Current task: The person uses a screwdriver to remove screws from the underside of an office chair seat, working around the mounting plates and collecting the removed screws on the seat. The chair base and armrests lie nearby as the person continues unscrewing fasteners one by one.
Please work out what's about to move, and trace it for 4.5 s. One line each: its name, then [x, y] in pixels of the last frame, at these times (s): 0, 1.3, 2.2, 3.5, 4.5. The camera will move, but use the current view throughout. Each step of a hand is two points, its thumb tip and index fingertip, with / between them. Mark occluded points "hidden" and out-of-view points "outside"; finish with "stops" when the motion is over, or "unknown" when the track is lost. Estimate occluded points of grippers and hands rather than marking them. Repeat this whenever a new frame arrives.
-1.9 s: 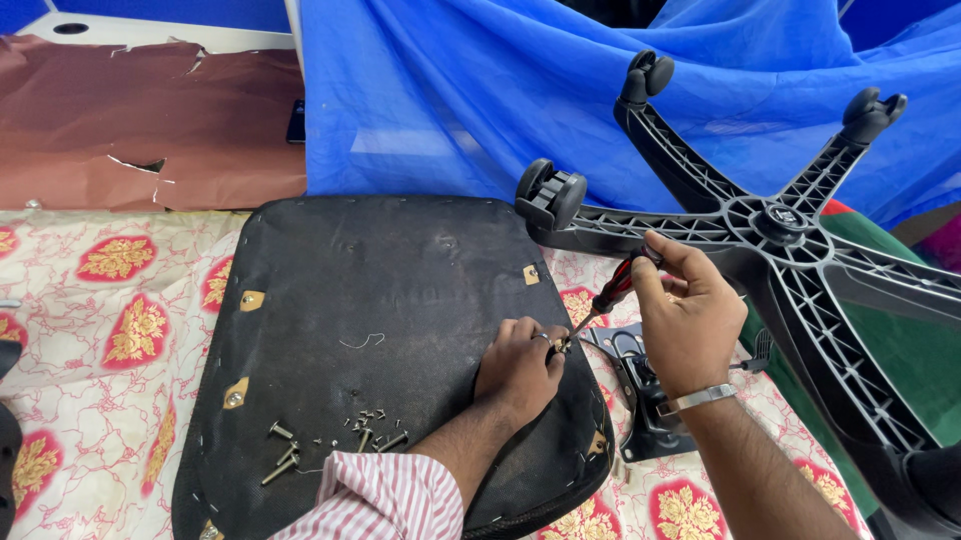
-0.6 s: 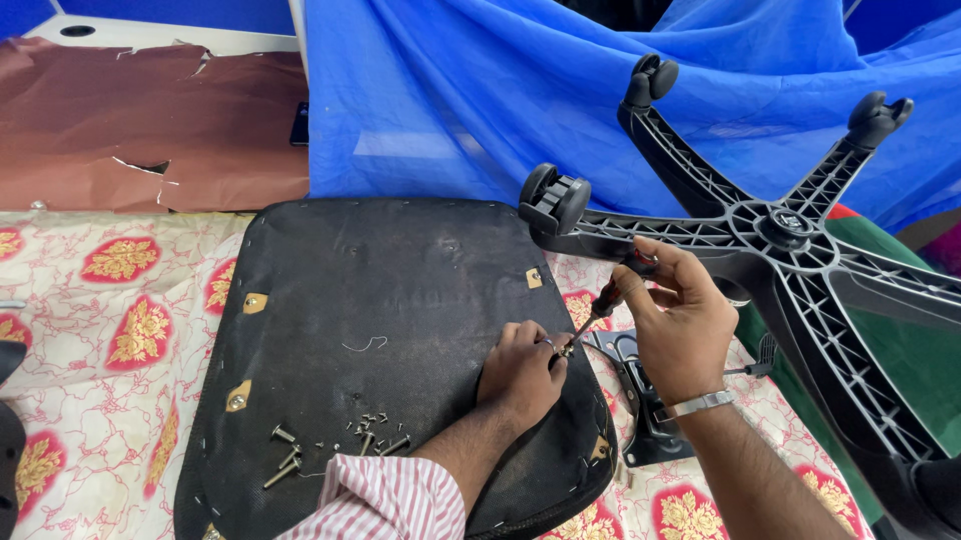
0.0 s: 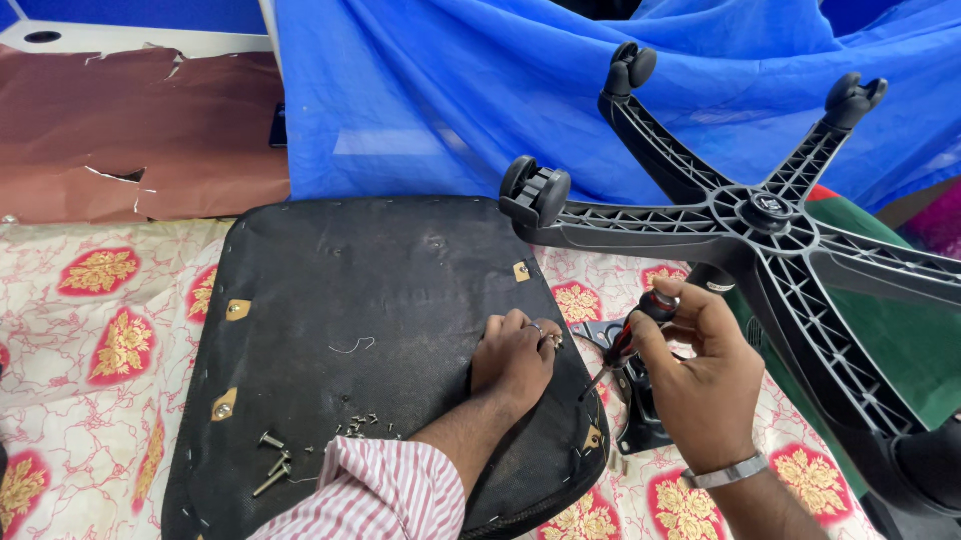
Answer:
red and black screwdriver: [622, 343] [624, 356] [622, 362] [578, 256] [564, 225]
left hand: [552, 345]/[553, 333] [554, 336]/[547, 330] [402, 427]/[400, 413] [431, 383]/[430, 375] [428, 380]/[426, 373]
right hand: [638, 319]/[660, 288] [628, 334]/[661, 301] [608, 353]/[651, 316] [568, 247]/[601, 195] [562, 213]/[592, 181]

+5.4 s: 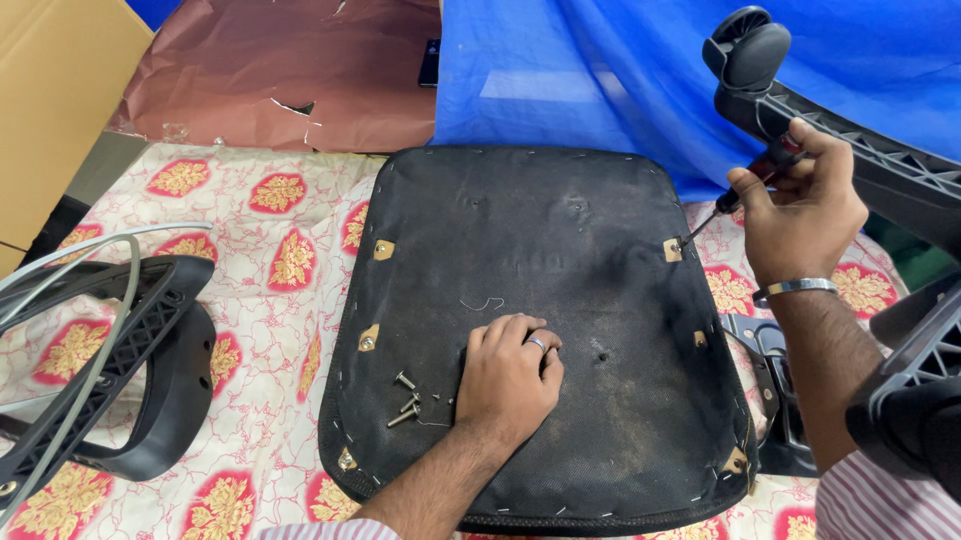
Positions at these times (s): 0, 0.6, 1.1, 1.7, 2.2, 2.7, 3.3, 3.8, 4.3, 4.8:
red and black screwdriver: [736, 195] [728, 192] [732, 195] [725, 198] [720, 195] [716, 183] [684, 183] [732, 179] [731, 189] [736, 198]
black five-leg chair base with casters: [943, 240] [943, 240] [943, 240] [943, 240] [943, 240] outside outside outside outside outside
left hand: [553, 352]/[551, 345] [553, 353]/[550, 344] [551, 354]/[549, 346] [552, 354]/[550, 348] [553, 353]/[550, 348] [554, 353]/[549, 347] [564, 356]/[562, 345] [569, 352]/[561, 344] [573, 348]/[571, 342] [577, 342]/[574, 329]
right hand: [740, 175]/[793, 138] [728, 178]/[780, 138] [727, 173]/[782, 137] [746, 173]/[768, 148] [740, 169]/[767, 151] [694, 184]/[734, 155] [719, 166]/[710, 157] [716, 150]/[757, 144] [718, 165]/[747, 147] [736, 192]/[746, 162]

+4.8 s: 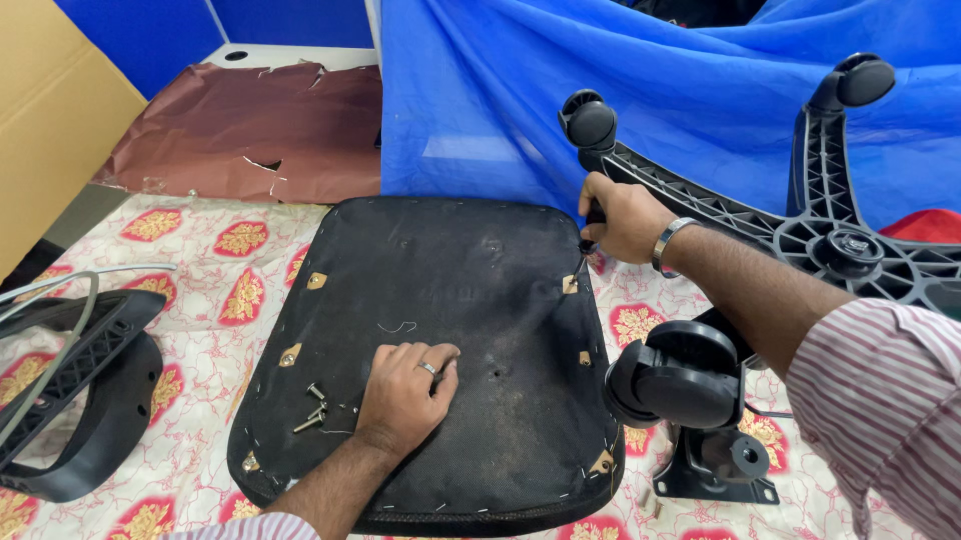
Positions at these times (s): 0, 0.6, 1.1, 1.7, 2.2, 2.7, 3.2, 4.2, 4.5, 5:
red and black screwdriver: [587, 240] [579, 227] [581, 222] stops
left hand: [455, 364]/[453, 354] [492, 283]/[480, 295] [559, 304]/[553, 270] stops
right hand: [586, 235]/[592, 211] [569, 204]/[594, 180] [569, 208]/[571, 179] [577, 198]/[582, 162] [582, 196]/[581, 169] [582, 201]/[587, 176] [584, 199]/[589, 170] [583, 204]/[583, 173] [588, 201]/[589, 175] [582, 196]/[583, 165]

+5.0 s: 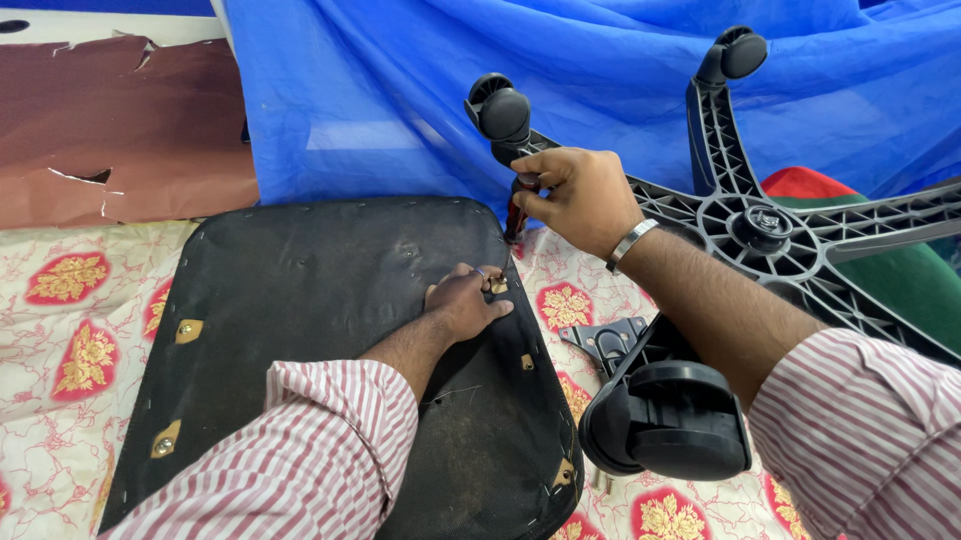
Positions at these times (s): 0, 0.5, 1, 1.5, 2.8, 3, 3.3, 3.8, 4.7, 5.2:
right hand: [515, 196]/[513, 161] [515, 195]/[514, 160] [510, 200]/[516, 170] [519, 199]/[522, 168] [515, 200]/[518, 160] [507, 208]/[516, 173] [518, 199]/[513, 163] [519, 199]/[521, 167] [511, 197]/[525, 179] [513, 200]/[519, 168]

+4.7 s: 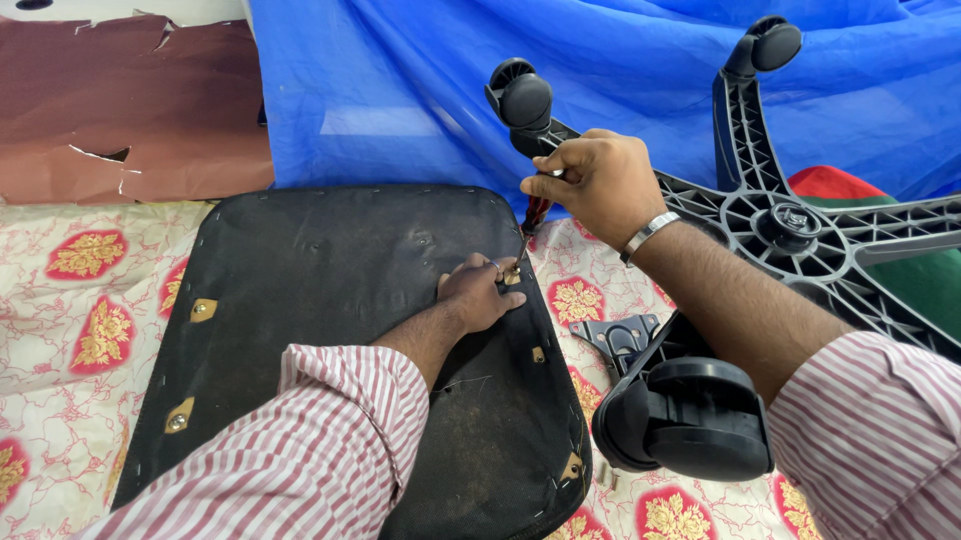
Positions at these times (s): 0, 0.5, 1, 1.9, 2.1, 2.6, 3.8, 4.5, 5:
left hand: [521, 299]/[511, 259] [522, 302]/[512, 259] [523, 263]/[520, 252] [517, 254]/[518, 255] [519, 257]/[519, 257] [514, 294]/[514, 249] stops
right hand: [532, 185]/[547, 167] [534, 188]/[541, 156] [548, 176]/[541, 151] [530, 178]/[540, 153] [539, 177]/[545, 147] [532, 184]/[549, 158] stops

